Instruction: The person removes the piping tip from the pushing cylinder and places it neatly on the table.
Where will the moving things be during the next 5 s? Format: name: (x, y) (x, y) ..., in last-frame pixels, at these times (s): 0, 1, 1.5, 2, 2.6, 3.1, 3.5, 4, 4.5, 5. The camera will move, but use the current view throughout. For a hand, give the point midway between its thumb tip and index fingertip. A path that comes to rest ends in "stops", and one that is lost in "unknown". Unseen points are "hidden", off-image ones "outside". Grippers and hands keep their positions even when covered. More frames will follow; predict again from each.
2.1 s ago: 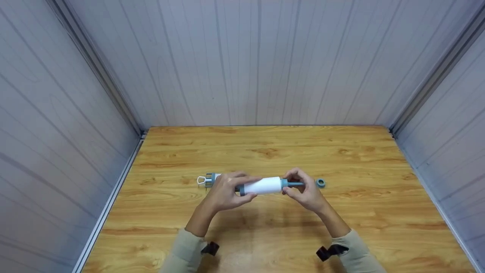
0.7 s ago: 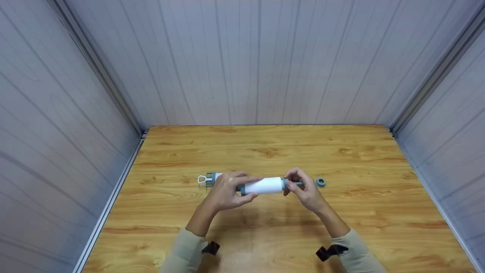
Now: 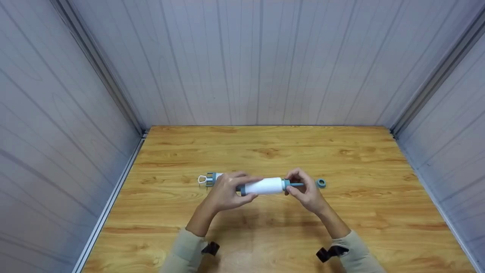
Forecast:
white piping cylinder with blue cap and plunger: (260, 187) (259, 186) (253, 190) (241, 188) (232, 190) (231, 194) stops
left hand: (258, 185) (255, 185) (248, 190) (234, 191) (224, 192) (224, 196) stops

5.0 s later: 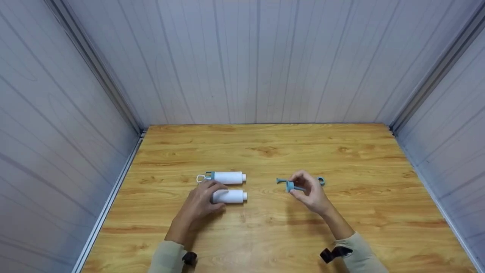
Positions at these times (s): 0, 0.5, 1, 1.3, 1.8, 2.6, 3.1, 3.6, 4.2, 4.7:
slender blue piping tip: (298, 189) (296, 188) (293, 187) (291, 185) (288, 183) (282, 182) (281, 181) (280, 181) (276, 178) (276, 179)
blue screw ring: (289, 187) (288, 187) (285, 186) (282, 183) (280, 180) (275, 180) (273, 179) (273, 179) (269, 176) (269, 176)
left hand: (224, 196) (227, 189) (234, 181) (239, 178) (251, 177) (265, 177) (269, 177) (269, 177) (265, 175) (265, 175)
right hand: (288, 185) (286, 186) (282, 185) (281, 183) (278, 180) (273, 179) (272, 178) (271, 178) (275, 177) (276, 179)

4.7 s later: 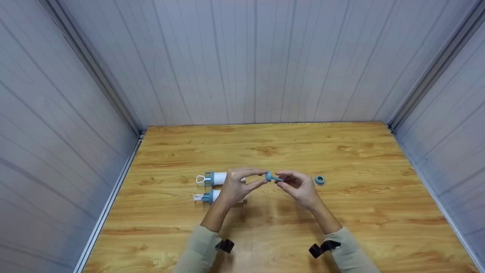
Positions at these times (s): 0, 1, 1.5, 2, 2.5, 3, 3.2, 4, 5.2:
blue screw ring: (268, 176) (270, 179) (270, 180) (270, 178) (272, 178) (273, 180) (274, 179) (278, 178) (298, 175)
left hand: (264, 175) (265, 178) (266, 179) (266, 177) (268, 177) (269, 179) (268, 179) (267, 180) (273, 179)
right hand: (275, 178) (275, 180) (274, 182) (275, 179) (273, 179) (273, 180) (275, 179) (277, 178) (297, 175)

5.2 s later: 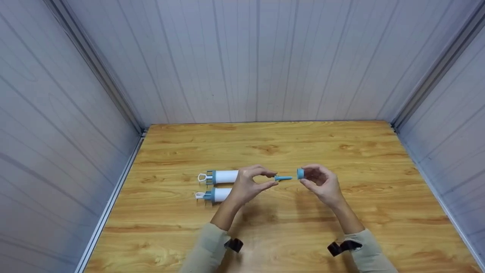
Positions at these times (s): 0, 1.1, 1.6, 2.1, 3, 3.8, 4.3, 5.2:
slender blue piping tip: (283, 178) (291, 180) (291, 187) (289, 191) (287, 196) stops
blue screw ring: (300, 174) (319, 179) (323, 184) (321, 194) (324, 196) stops
left hand: (275, 177) (283, 179) (284, 186) (282, 191) (281, 195) (281, 196) (281, 192) (261, 181)
right hand: (299, 174) (318, 180) (322, 185) (320, 192) (323, 194) (324, 195) (326, 190) (332, 177)

